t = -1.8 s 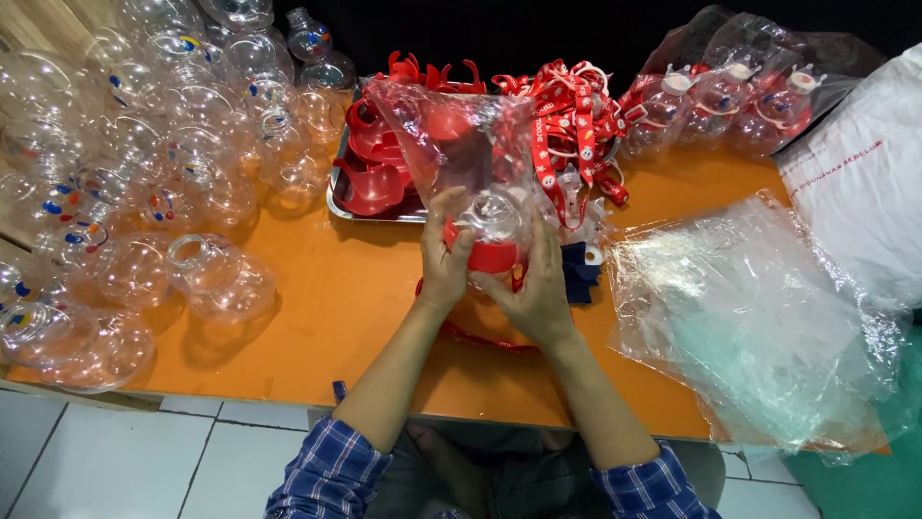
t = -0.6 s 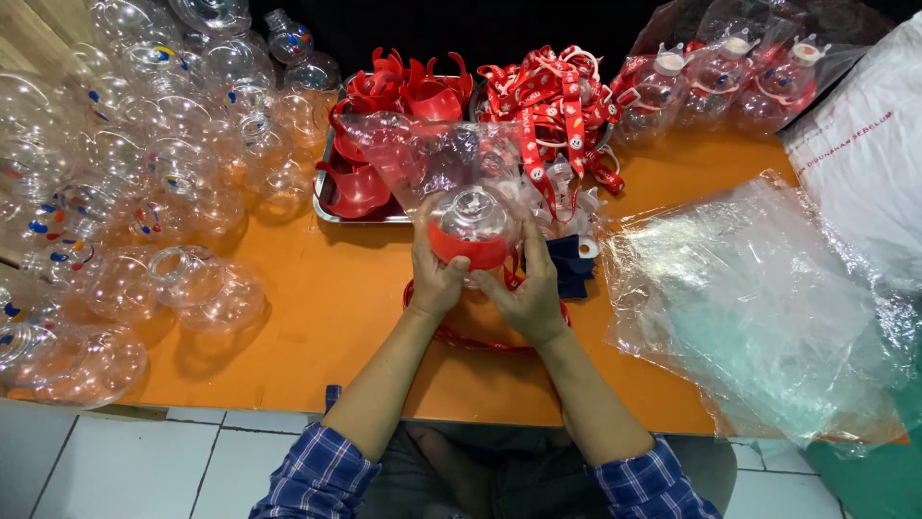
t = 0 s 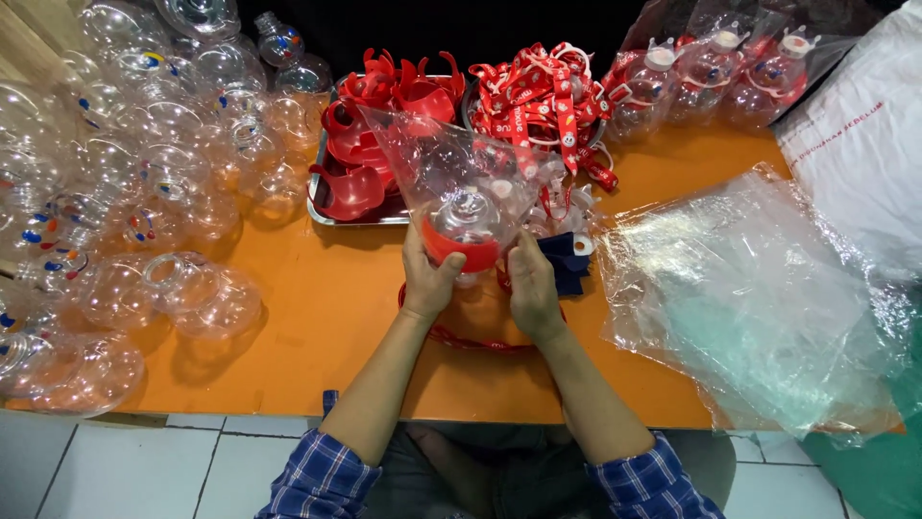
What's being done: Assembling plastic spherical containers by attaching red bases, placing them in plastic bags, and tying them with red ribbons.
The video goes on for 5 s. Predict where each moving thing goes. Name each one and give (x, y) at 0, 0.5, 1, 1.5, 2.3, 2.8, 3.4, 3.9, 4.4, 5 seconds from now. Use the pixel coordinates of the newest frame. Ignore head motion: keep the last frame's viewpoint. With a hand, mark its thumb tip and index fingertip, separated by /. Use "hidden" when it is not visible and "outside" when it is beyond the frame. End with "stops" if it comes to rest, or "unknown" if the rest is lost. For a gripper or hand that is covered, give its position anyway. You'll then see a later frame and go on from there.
clear plastic bag: (454, 180) (445, 179) (451, 192) (454, 192) (453, 209) (455, 200) (455, 219) (465, 220) (468, 234) (467, 241)
left hand: (470, 260)/(449, 204) (453, 255)/(452, 211) (405, 211)/(445, 210) (437, 230)/(442, 240) (440, 247)/(442, 245) (445, 259)/(448, 255) (434, 257)/(436, 259) (443, 272)/(442, 253) (434, 276)/(427, 267) (428, 282)/(427, 284)
right hand: (514, 249)/(495, 218) (511, 238)/(493, 245) (504, 247)/(504, 254) (506, 252)/(507, 260) (490, 245)/(487, 252) (495, 258)/(488, 266) (511, 253)/(505, 256) (503, 266)/(499, 256) (507, 274)/(504, 254) (509, 279)/(507, 282)

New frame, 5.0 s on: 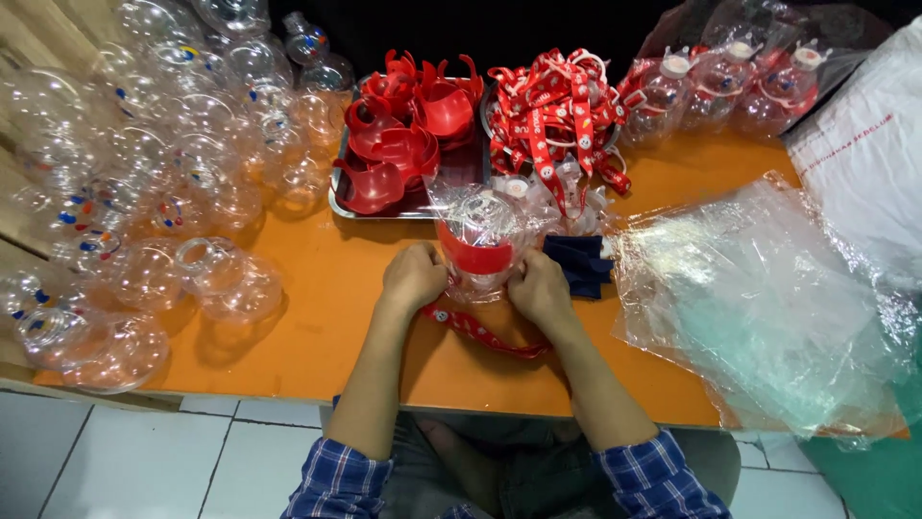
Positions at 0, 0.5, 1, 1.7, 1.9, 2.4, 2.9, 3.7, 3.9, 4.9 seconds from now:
clear bottle with red base and white cap: (477, 242) (493, 247) (506, 260) (504, 323) (500, 337) (493, 341) (470, 358) (489, 324) (497, 322) (501, 311)
clear plastic bag: (480, 234) (504, 235) (508, 254) (500, 317) (495, 331) (492, 335) (470, 351) (489, 315) (496, 311) (496, 305)
red printed lanyard: (481, 333) (492, 345) (534, 233) (539, 283) (543, 313) (528, 327) (492, 352) (511, 359) (525, 370) (531, 391)
left hand: (440, 272)/(439, 274) (453, 261)/(472, 259) (450, 237)/(479, 241) (449, 297)/(448, 295) (446, 311)/(451, 308) (462, 291)/(448, 302) (444, 284)/(463, 278) (463, 266)/(464, 254) (468, 237)/(474, 234) (457, 314)/(471, 324)
right hand: (519, 271)/(517, 274) (523, 273)/(511, 272) (554, 232)/(534, 213) (554, 314)/(565, 305) (540, 359)/(568, 333) (517, 330)/(497, 261) (503, 340)/(479, 310) (520, 257)/(528, 274) (538, 263)/(539, 284) (566, 292)/(565, 281)

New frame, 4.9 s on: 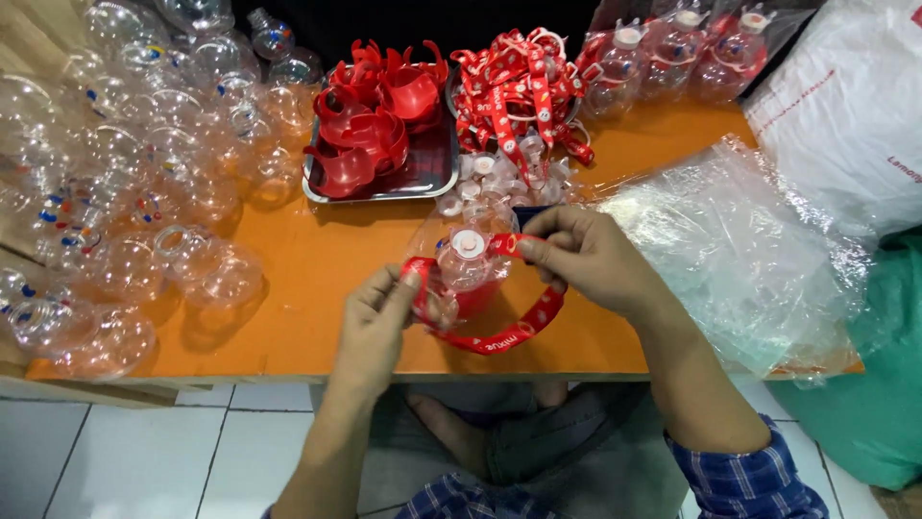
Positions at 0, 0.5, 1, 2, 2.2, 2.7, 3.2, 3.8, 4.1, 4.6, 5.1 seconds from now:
red printed lanyard: (497, 340) (458, 252) (464, 155) (452, 163) (471, 150) (499, 95) (493, 74) (463, 82) (491, 120) (508, 126) (509, 137)
left hand: (421, 272)/(436, 282) (371, 226)/(387, 164) (382, 152)/(401, 167) (419, 128)/(437, 164) (432, 145)/(433, 161) (511, 119)/(507, 140) (482, 38)/(452, 88) (474, 72)/(463, 47) (527, 76)/(526, 74) (457, 136)/(498, 123) (490, 188)/(494, 193)
right hand: (522, 246)/(523, 237) (556, 231)/(527, 181) (551, 186)/(534, 189) (538, 144)/(535, 159) (540, 134)/(531, 141) (556, 65)/(540, 102) (522, 68)/(513, 74) (484, 166)/(482, 130) (449, 164)/(488, 174) (501, 76)/(473, 97) (509, 76)/(476, 88)

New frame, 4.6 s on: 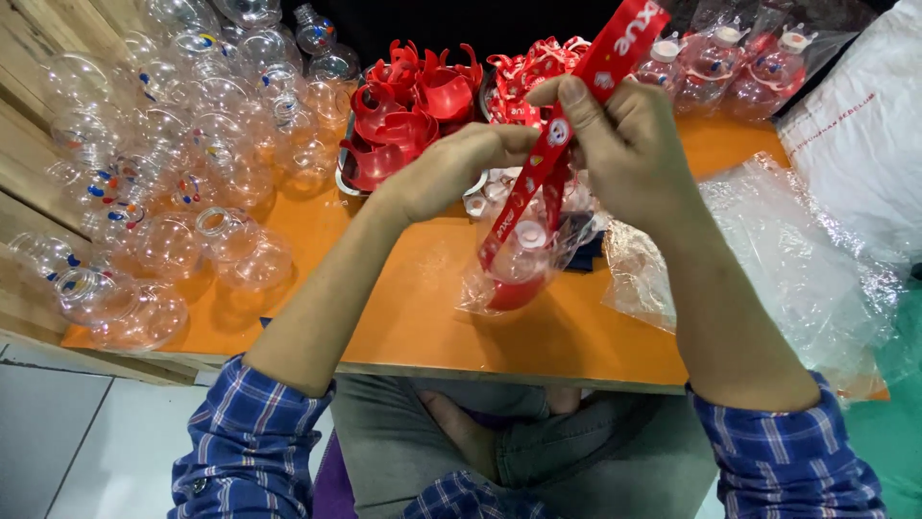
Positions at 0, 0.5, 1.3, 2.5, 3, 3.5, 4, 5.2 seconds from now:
clear bottle with red base and white cap: (519, 265) (508, 268) (505, 281) (513, 280) stops
clear plastic bag: (516, 262) (506, 270) (503, 277) (510, 274) (511, 272) (514, 273) (516, 278) (515, 267)
red printed lanyard: (559, 133) (561, 144) (542, 193) (527, 202) (518, 203) (524, 209) (528, 215) (521, 226)
left hand: (508, 140)/(545, 130) (537, 192)/(539, 197) (499, 210)/(526, 205) (498, 211)/(537, 150) (520, 211)/(521, 178) (530, 219)/(524, 192) (518, 224)/(534, 204) (508, 204)/(497, 218)
right hand: (561, 84)/(529, 103) (571, 85)/(534, 95) (570, 176)/(558, 189) (563, 205)/(536, 211) (529, 218)/(529, 208) (530, 233)/(536, 208) (538, 234)/(536, 204) (528, 216)/(523, 208)

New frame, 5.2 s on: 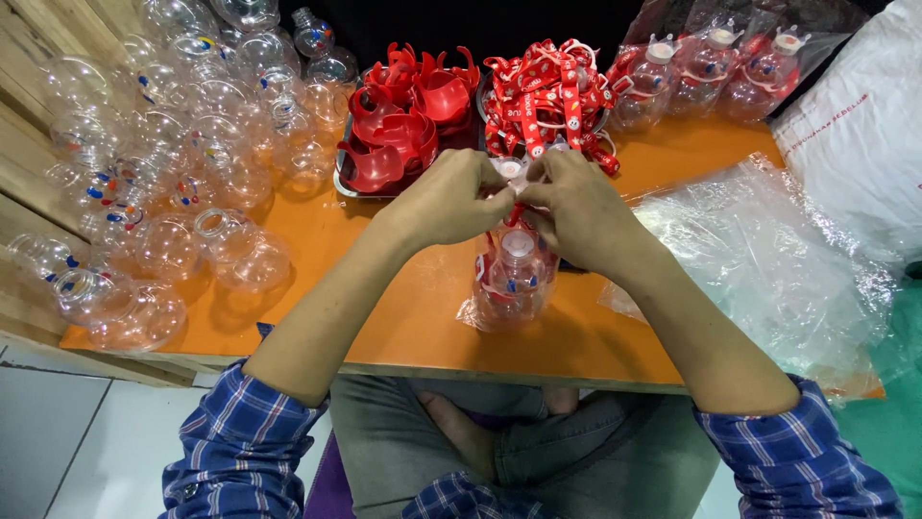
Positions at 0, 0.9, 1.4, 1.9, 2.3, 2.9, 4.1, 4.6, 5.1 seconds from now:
clear bottle with red base and white cap: (516, 277) (512, 279) (511, 279) (511, 282) (508, 282) (509, 286) (514, 282) (516, 286) (527, 294)
clear plastic bag: (513, 265) (510, 267) (508, 269) (508, 273) (507, 272) (508, 277) (513, 277) (515, 280) (525, 291)
red printed lanyard: (519, 223) (513, 227) (507, 229) (508, 237) (506, 238) (503, 246) (541, 267) (547, 273) (559, 282)
left hand: (506, 201)/(495, 215) (492, 216)/(495, 191) (471, 212)/(465, 186) (469, 235)/(476, 223) (476, 247)/(466, 237) (496, 224)/(480, 245) (473, 254)/(467, 249) (488, 243)/(490, 241) (503, 258)/(529, 251)
right hand: (526, 214)/(521, 205) (536, 229)/(530, 223) (536, 236)/(533, 234) (536, 241)/(532, 240) (536, 240)/(535, 237) (535, 241)/(530, 246) (573, 259)/(582, 269) (564, 255)/(567, 254) (588, 258)/(580, 256)

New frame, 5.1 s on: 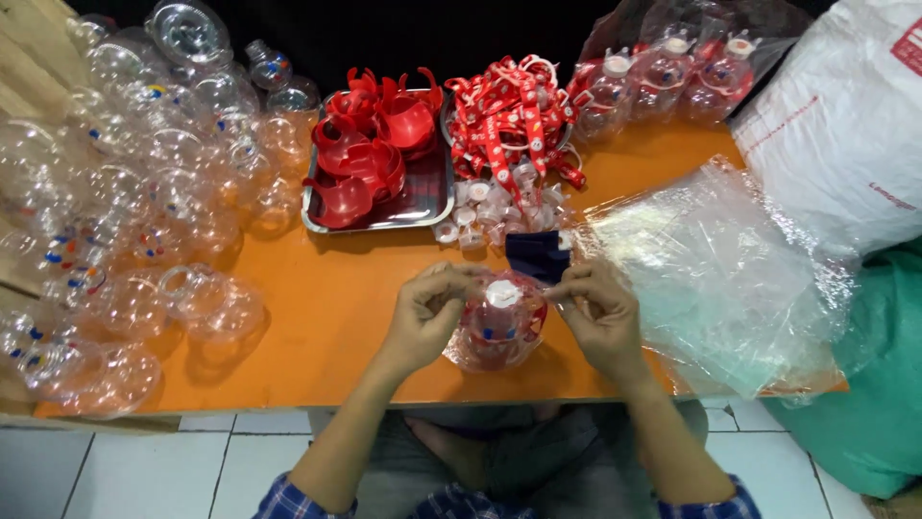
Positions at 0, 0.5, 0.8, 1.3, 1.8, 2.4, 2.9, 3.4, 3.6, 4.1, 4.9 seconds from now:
clear bottle with red base and white cap: (500, 323) (609, 252) (752, 117) (726, 124) (717, 127) stops
clear plastic bag: (498, 319) (607, 250) (751, 116) (728, 124) (717, 125) stops
red printed lanyard: (530, 308) (628, 247) (668, 183) (714, 111) (711, 105) (711, 105) (711, 105) (711, 105) (711, 105) (711, 105) hidden
stack of clear plastic bags: (713, 277) (713, 277) (713, 277) (713, 277) (691, 280) (730, 303) (736, 310) (712, 309) stops
left hand: (470, 300)/(493, 294) (578, 198)/(607, 192) (741, 60)/(764, 66) (716, 75)/(732, 74) (676, 193)/(650, 189) (734, 229)/(703, 218) (726, 234)/(710, 203) (454, 296)/(459, 293) (397, 335)/(399, 327) (380, 333)/(380, 324) (246, 333)/(177, 322)
right hand: (553, 292)/(544, 292) (573, 272)/(628, 238) (712, 140)/(782, 106) (718, 132)/(766, 97) (709, 212)/(748, 181) (692, 312)/(721, 308) (737, 306)/(746, 302) (496, 339)/(493, 332) (442, 365)/(444, 352) (409, 339)/(419, 315) (258, 347)/(247, 270)

